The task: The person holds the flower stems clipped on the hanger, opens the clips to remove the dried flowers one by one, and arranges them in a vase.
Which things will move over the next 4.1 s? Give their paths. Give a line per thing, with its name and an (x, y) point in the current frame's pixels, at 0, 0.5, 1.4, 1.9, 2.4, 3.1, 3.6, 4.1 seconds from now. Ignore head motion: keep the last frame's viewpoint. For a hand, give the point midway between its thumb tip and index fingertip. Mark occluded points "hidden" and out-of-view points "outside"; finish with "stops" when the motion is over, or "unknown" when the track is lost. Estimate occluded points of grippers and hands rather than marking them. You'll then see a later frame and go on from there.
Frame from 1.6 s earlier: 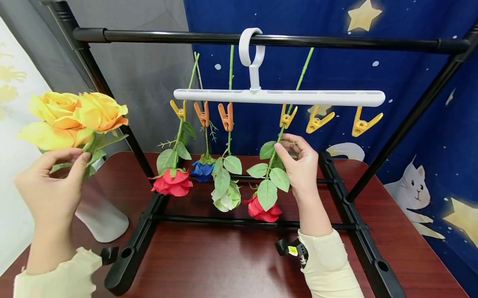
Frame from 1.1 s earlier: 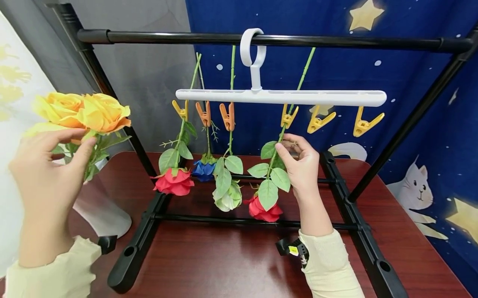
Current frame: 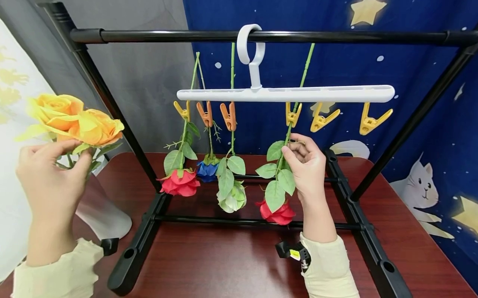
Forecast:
orange-yellow rose: (97, 128) (92, 143) (80, 144) (67, 144) stops
left hand: (74, 144) (72, 158) (63, 159) (76, 149) (135, 147) (219, 152) (252, 148) (272, 129)

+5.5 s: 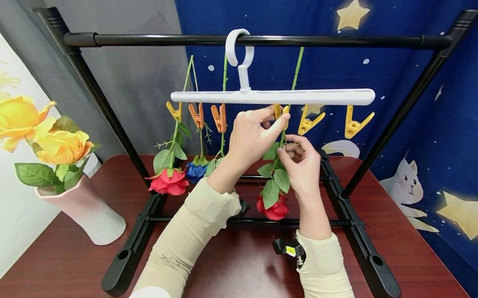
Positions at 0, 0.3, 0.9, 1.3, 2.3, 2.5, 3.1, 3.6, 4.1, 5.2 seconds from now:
red rose with leafy stem: (275, 179) (282, 180) (287, 184) (305, 195) (301, 205) (293, 204) (282, 216) (280, 218) (279, 216) (240, 200)
left hand: (282, 118) (283, 120) (279, 124) (261, 152) (243, 192) (253, 201) (253, 212) (253, 216) (252, 212) (211, 196)
right hand: (277, 143) (283, 147) (285, 152) (293, 165) (268, 195) (259, 200) (250, 212) (250, 209) (249, 208) (278, 180)

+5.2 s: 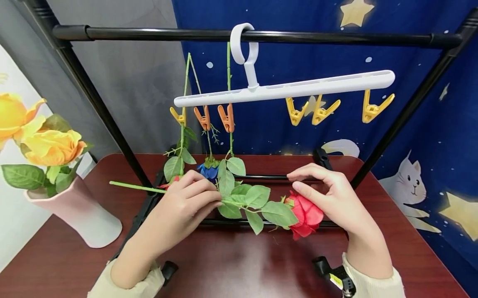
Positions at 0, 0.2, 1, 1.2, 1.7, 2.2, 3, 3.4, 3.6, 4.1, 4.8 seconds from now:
red rose with leafy stem: (248, 205) (240, 204) (204, 181) (192, 170) (176, 141) (140, 117) (85, 119) (72, 107) (71, 105) (55, 104) (55, 103)
white-green rose with leafy stem: (231, 171) (231, 171) (231, 171) (231, 171) (231, 171) (225, 174) (215, 180) (218, 178) (224, 178) stops
left hand: (218, 203) (208, 202) (163, 182) (145, 171) (117, 147) (90, 137) (68, 142) (60, 133) (60, 135) (58, 140) (53, 143)
right hand: (287, 182) (289, 178) (263, 172) (258, 166) (240, 153) (226, 151) (220, 156) (222, 157) (224, 156) stops

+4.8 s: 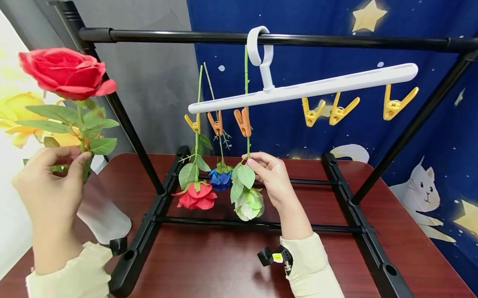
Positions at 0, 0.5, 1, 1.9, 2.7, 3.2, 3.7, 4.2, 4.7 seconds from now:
red rose with leafy stem: (78, 112) (58, 115) (62, 121) (68, 132) (50, 141) (52, 145) stops
left hand: (75, 151) (65, 154) unknown

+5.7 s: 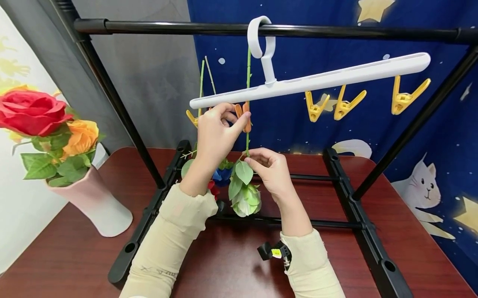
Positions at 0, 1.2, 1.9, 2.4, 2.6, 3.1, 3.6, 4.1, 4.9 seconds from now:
white-green rose with leafy stem: (244, 175) (273, 170) (308, 179) (332, 194) (339, 203) (319, 205) (289, 202) (268, 202) (267, 199)
left hand: (239, 113) (237, 112) (232, 127) (235, 165) (241, 173) (252, 186) (256, 192) (256, 201) (256, 202)
right hand: (240, 157) (272, 153) (304, 170) (327, 195) (333, 205) (315, 207) (283, 206) (262, 204) (258, 201)

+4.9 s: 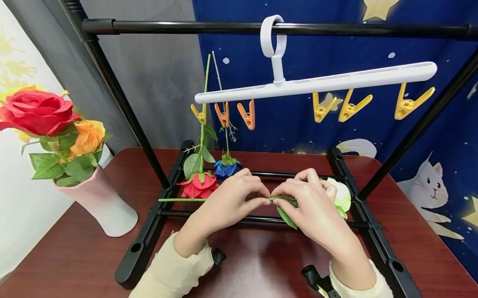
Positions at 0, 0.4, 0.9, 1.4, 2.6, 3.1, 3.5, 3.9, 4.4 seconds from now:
white-green rose with leafy stem: (276, 199) (275, 201) (272, 202) (267, 200) (217, 169) (212, 156) (191, 143) (165, 125) (129, 113)
left hand: (266, 203) (265, 204) (258, 204) (248, 203) (193, 173) (177, 158) (156, 146) (129, 136) (104, 131)
right hand: (268, 202) (270, 202) (285, 191) (303, 171) unknown

